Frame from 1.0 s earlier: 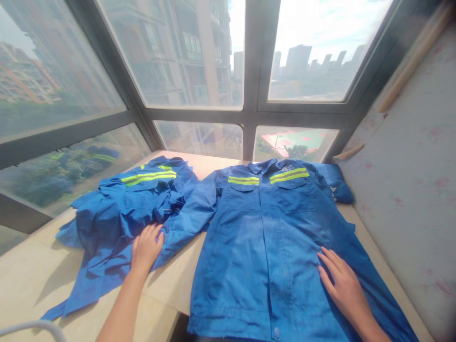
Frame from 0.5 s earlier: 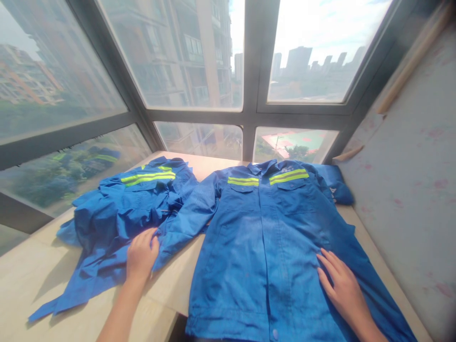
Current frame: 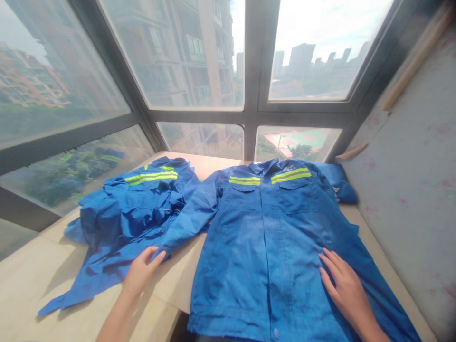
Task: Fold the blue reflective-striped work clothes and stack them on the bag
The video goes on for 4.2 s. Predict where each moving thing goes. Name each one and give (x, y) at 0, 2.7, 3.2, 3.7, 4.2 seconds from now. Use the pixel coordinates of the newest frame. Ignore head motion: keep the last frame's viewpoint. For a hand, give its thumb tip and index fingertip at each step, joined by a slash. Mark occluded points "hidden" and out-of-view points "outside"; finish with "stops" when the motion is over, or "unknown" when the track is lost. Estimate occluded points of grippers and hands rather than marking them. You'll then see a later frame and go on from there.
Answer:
blue reflective-striped work jacket: (273, 242) (273, 229) (285, 226) (282, 240) (277, 241)
left hand: (167, 252)/(161, 253) (125, 162)/(120, 167) (254, 273)/(256, 270) (246, 329)/(235, 332) outside
right hand: (321, 271)/(319, 256) (218, 295)/(212, 264) unknown

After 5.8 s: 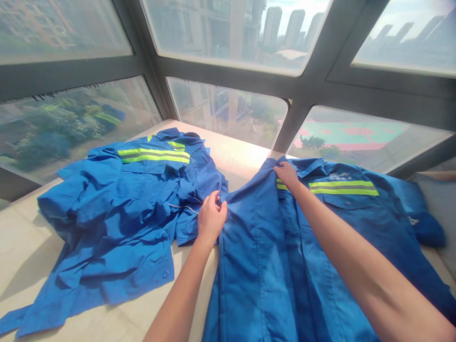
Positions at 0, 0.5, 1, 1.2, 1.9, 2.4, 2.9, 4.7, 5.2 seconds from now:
blue reflective-striped work jacket: (313, 249) (324, 275) (327, 283) (322, 288) (313, 281) (299, 267) (293, 261) stops
crumpled pile of blue work clothes: (125, 207) (125, 207) (125, 207) (125, 207) (125, 207) (125, 207) (125, 207) (130, 196) (197, 191)
left hand: (223, 203)/(220, 193) (222, 332)/(217, 341) outside outside (256, 316)/(268, 291) (263, 282)/(267, 257) (255, 278)/(260, 253) (211, 183)/(209, 176) (235, 208)/(230, 194)
right hand: (275, 167)/(277, 164) (303, 309)/(293, 291) outside outside outside outside outside/(364, 340) outside/(355, 341) outside

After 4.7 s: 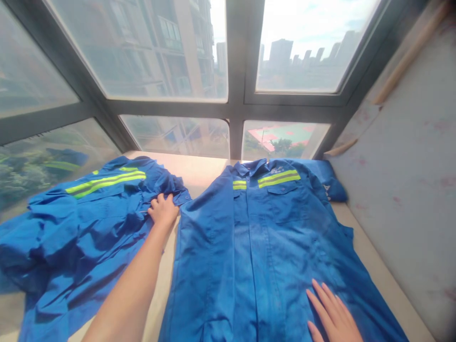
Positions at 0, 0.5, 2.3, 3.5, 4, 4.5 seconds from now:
blue reflective-striped work jacket: (256, 247) (256, 247) (259, 248) (246, 247) (243, 243) (248, 247)
crumpled pile of blue work clothes: (85, 231) (127, 208) stops
left hand: (175, 203)/(173, 197) (194, 217)/(191, 207) (323, 333)/(316, 307) (285, 307)/(269, 281) unknown
right hand: (312, 323)/(304, 295) (304, 320)/(300, 290) (413, 119)/(412, 103) (334, 208)/(326, 205) (316, 201)/(312, 202) (322, 204)/(318, 205)

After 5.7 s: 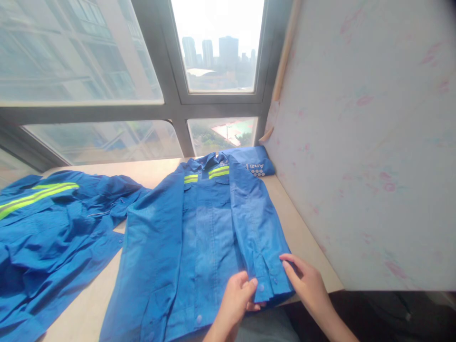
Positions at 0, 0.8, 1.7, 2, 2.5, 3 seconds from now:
left hand: (262, 278)/(258, 284) (259, 290)/(257, 305) (269, 290)/(265, 261) (265, 285)/(266, 264) (269, 270)/(269, 272) (281, 289)/(280, 278)
right hand: (284, 264)/(280, 262) (281, 254)/(278, 252) (236, 184)/(233, 175) (236, 171)/(235, 164) (267, 197)/(269, 188) (284, 254)/(291, 242)

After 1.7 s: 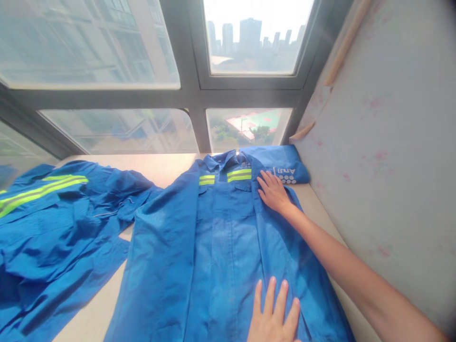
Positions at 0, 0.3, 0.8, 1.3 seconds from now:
left hand: outside/(299, 302) (297, 332)/(299, 305) (306, 320)/(307, 324) outside/(323, 336)
right hand: (261, 190)/(257, 178) (260, 173)/(259, 165) (299, 211)/(302, 198) (326, 298)/(332, 277)

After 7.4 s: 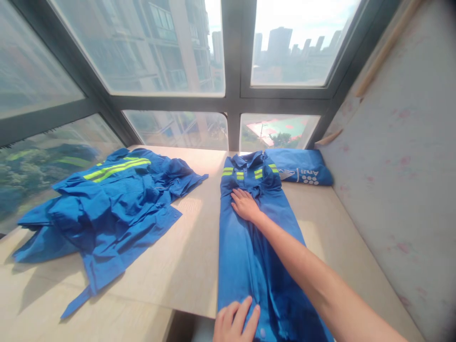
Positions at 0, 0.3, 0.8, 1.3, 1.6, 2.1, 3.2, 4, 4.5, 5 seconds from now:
blue reflective-striped work jacket: (260, 233) (261, 234) (261, 233) (262, 234) (262, 235) (263, 235) (259, 236) (249, 224) (245, 217) (248, 221)
left hand: (251, 319)/(256, 308) (237, 329)/(258, 301) (242, 332)/(256, 303) outside/(264, 310) outside/(264, 309) (253, 329)/(265, 307) (246, 251)/(249, 232) (236, 207)/(230, 195) stops
right hand: (233, 204)/(230, 195) (240, 203)/(236, 194) (265, 279)/(259, 254) (261, 279)/(252, 255) (257, 279)/(245, 259) outside/(264, 314) (265, 231)/(261, 217) (225, 184)/(224, 180) (213, 179)/(209, 172) (210, 184)/(210, 177)

